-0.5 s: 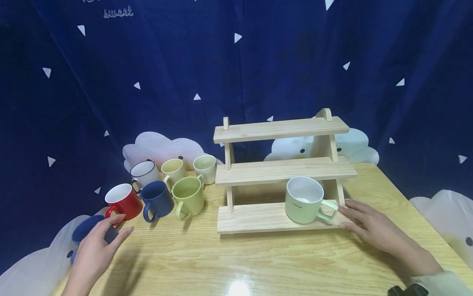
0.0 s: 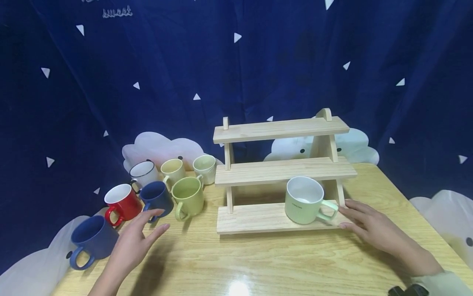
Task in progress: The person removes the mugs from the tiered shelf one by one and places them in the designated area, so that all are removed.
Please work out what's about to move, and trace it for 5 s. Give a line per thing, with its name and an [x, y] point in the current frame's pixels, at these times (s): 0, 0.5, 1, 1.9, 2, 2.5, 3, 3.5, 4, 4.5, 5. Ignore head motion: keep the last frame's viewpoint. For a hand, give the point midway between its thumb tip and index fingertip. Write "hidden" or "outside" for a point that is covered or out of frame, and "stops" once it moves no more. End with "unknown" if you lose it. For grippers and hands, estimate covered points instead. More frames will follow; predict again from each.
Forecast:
left hand: [169, 217] [206, 217] [249, 224] [313, 229] [318, 228] [336, 223] [338, 219] [342, 220] [336, 225] [319, 224] [304, 224]

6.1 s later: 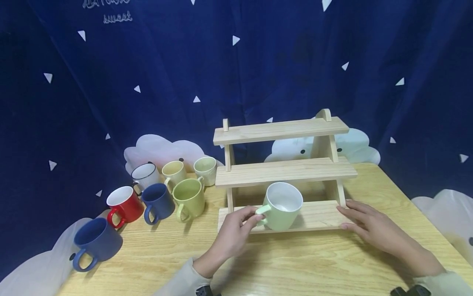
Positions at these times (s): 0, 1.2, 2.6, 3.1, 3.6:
pale green mug with white interior: [282, 206] [213, 197] [135, 223] [130, 237] [131, 239]
left hand: [266, 215] [196, 212] [120, 246] [116, 259] [120, 260]

